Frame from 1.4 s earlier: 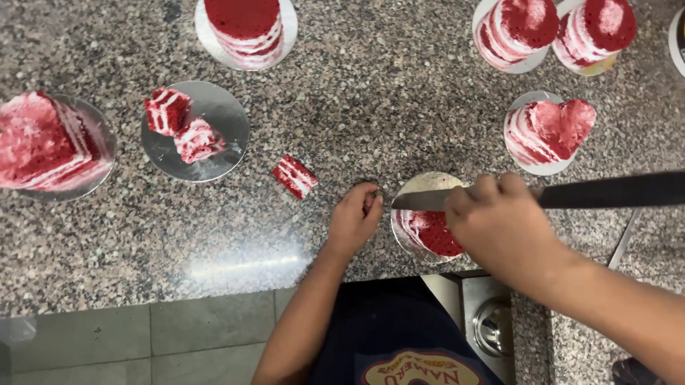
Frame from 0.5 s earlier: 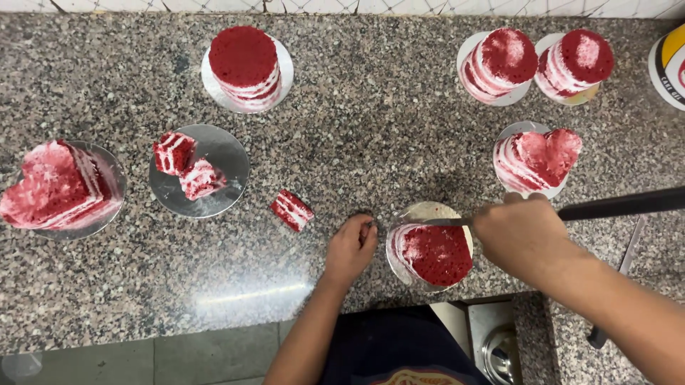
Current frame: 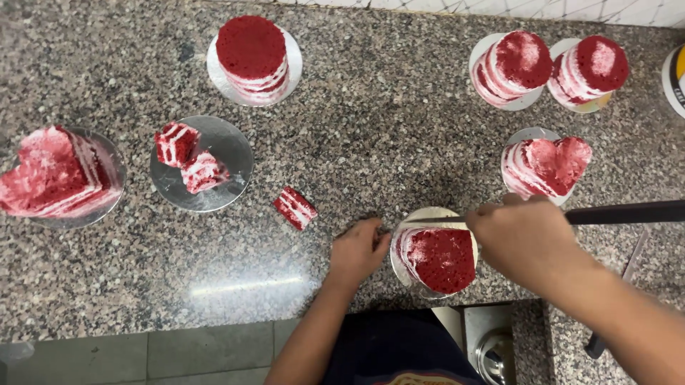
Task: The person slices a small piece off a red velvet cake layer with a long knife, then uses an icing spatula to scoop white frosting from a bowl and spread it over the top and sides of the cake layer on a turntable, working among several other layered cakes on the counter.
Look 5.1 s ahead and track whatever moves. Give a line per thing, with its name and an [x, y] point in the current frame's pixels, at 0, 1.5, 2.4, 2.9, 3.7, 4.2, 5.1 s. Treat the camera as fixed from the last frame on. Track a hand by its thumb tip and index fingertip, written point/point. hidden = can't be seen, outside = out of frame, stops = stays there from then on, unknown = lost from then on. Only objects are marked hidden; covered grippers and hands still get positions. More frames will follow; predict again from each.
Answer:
long icing spatula with black handle: [537, 217] [477, 227] [596, 289] [528, 308] [532, 325] [533, 331] [512, 321]
left hand: [387, 236]/[378, 222] [376, 242]/[365, 230] [377, 259]/[366, 248] [380, 258]/[372, 248] stops
right hand: [499, 236]/[482, 222] [470, 272]/[462, 257] [566, 307]/[539, 280] [504, 310]/[499, 285] [524, 341]/[523, 314] [523, 342]/[524, 312] [503, 332]/[502, 304]

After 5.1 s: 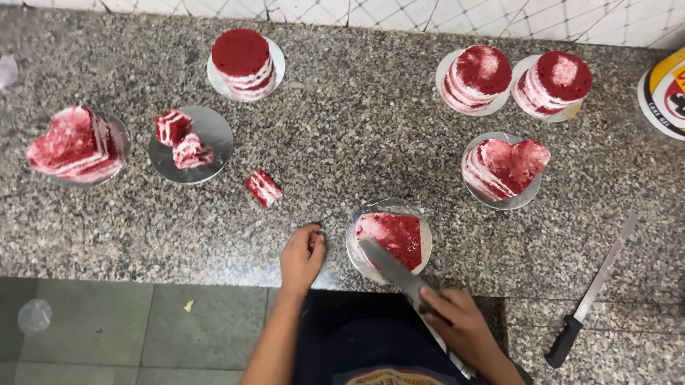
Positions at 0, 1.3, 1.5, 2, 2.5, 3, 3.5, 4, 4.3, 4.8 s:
long icing spatula with black handle: [437, 303] [442, 299] [443, 286] [457, 252] [430, 165] [382, 187] [383, 227] [474, 233] [462, 279] [472, 302]
right hand: [429, 314]/[427, 285] [434, 309]/[431, 283] [435, 296]/[431, 273] [445, 258]/[437, 240] [397, 200]/[395, 199] [371, 225]/[373, 219] [373, 260]/[371, 243] [461, 256]/[428, 240] [452, 292]/[437, 263] [457, 305]/[451, 277]

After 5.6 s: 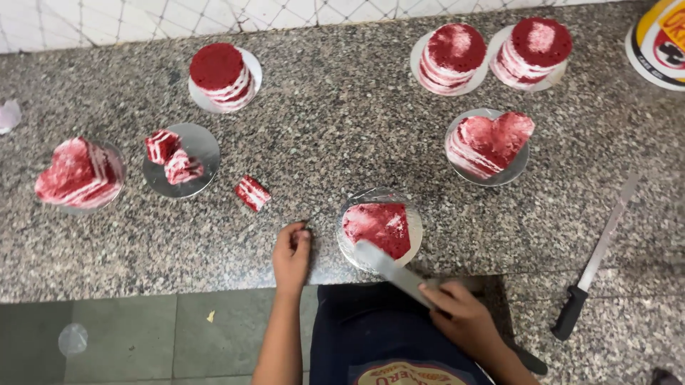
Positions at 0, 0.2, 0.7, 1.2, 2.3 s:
long icing spatula with black handle: [444, 303] [449, 301] [415, 306] [414, 286] [438, 327]
left hand: [306, 234]/[301, 226] [291, 238]/[295, 230] [310, 207]/[377, 204] [246, 204]/[296, 193] [294, 247]/[331, 231]
right hand: [436, 311]/[426, 281] [442, 315]/[437, 284] [404, 314]/[402, 287] [395, 286]/[403, 260] [415, 326]/[420, 295]

